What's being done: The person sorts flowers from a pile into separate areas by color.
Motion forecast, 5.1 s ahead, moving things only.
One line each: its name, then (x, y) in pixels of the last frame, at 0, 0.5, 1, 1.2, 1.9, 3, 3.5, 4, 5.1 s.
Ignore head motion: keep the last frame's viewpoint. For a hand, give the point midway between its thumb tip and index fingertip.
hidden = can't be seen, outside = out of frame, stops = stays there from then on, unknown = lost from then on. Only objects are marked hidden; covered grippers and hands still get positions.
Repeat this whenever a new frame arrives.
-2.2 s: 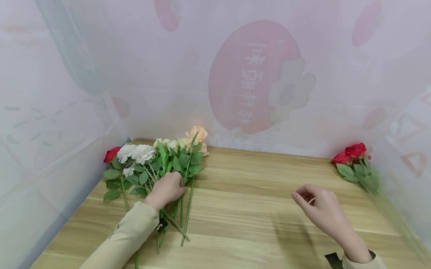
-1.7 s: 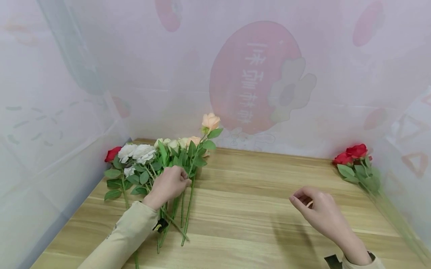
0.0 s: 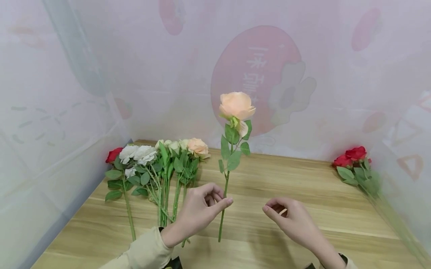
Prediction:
peach rose with bud: (230, 158) (239, 166) (247, 175) (248, 178) (251, 178) (330, 181) (332, 183) (331, 186) (327, 186)
left hand: (224, 201) (229, 208) (234, 218) (235, 221) (235, 222) (190, 204) (188, 204) (189, 204) (183, 197)
right hand: (256, 207) (237, 198) (232, 203) (232, 205) (234, 206) (332, 199) (337, 199) (336, 200) (326, 187)

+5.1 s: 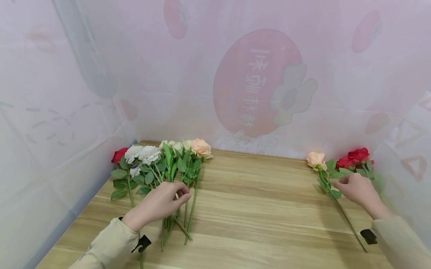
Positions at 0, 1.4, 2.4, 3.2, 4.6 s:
large leafy peach rose: (191, 171) (191, 171) (192, 171) (192, 164) (228, 160)
left hand: (186, 196) (184, 192) (182, 196) (185, 192) (224, 201)
right hand: (327, 187) (277, 193) (267, 200) (269, 198) (253, 199)

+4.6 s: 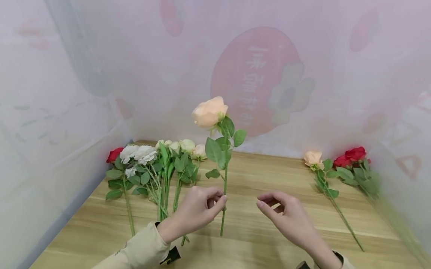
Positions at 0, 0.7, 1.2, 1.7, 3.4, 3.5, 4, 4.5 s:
large leafy peach rose: (225, 160) (239, 169) (244, 173) (308, 165) hidden (326, 174) stops
left hand: (221, 201) (229, 214) (229, 214) (197, 199) (183, 194) (182, 194) (191, 194) (188, 196)
right hand: (250, 200) (228, 200) (234, 203) (298, 188) unknown

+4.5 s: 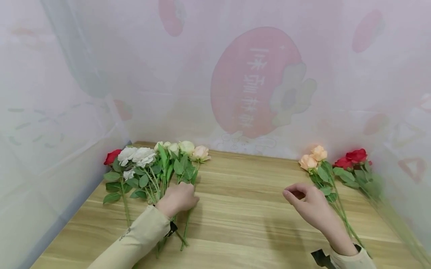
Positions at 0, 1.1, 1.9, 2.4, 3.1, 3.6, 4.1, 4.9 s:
pale peach long-stemmed rose: (195, 182) (224, 176) (246, 178) (252, 183) (291, 171) (329, 175) (331, 181) (330, 180)
left hand: (188, 199) (214, 196) (236, 206) (240, 215) (237, 218) (235, 216) (233, 219) (222, 204)
right hand: (275, 191) (259, 199) (241, 197) (238, 201) (282, 185) (327, 187) (332, 193) (325, 190)

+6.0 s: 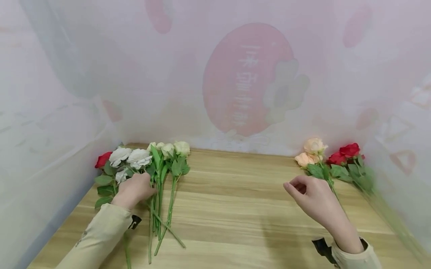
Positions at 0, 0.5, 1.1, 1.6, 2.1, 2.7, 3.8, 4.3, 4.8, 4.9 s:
white flower sprig with bud: (141, 169) (142, 168) (133, 167) (159, 150) (189, 164) (209, 176) (262, 163) (286, 173) (282, 182) (282, 182)
left hand: (147, 192) (142, 189) (129, 178) (153, 168) (185, 175) (211, 206) (191, 188) (178, 186) (176, 188) (176, 189)
right hand: (277, 186) (277, 188) (277, 189) (277, 190) (252, 195) (214, 216) (263, 194) (288, 196) (290, 202) (289, 202)

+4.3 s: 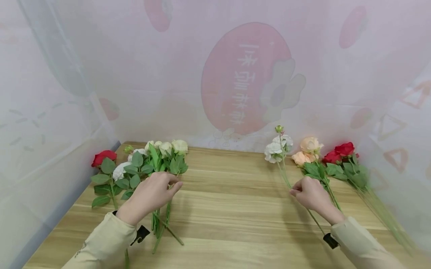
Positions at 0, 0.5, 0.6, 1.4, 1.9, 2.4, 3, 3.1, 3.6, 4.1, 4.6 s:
white flower sprig with bud: (284, 171) (280, 179) stops
white tulip: (157, 165) (157, 165) (157, 165) (157, 165) (157, 165) (157, 167) (156, 168) (156, 165) (166, 148) (211, 170) (221, 178)
left hand: (177, 184) (175, 186) (175, 187) (166, 182) (156, 185) (153, 188) (146, 185) (144, 182) (168, 167) (203, 192) (212, 202)
right hand: (285, 194) (287, 200) (287, 200) (282, 189) (265, 190) (261, 194) (261, 195) (261, 195) (255, 192) (230, 202) (211, 220)

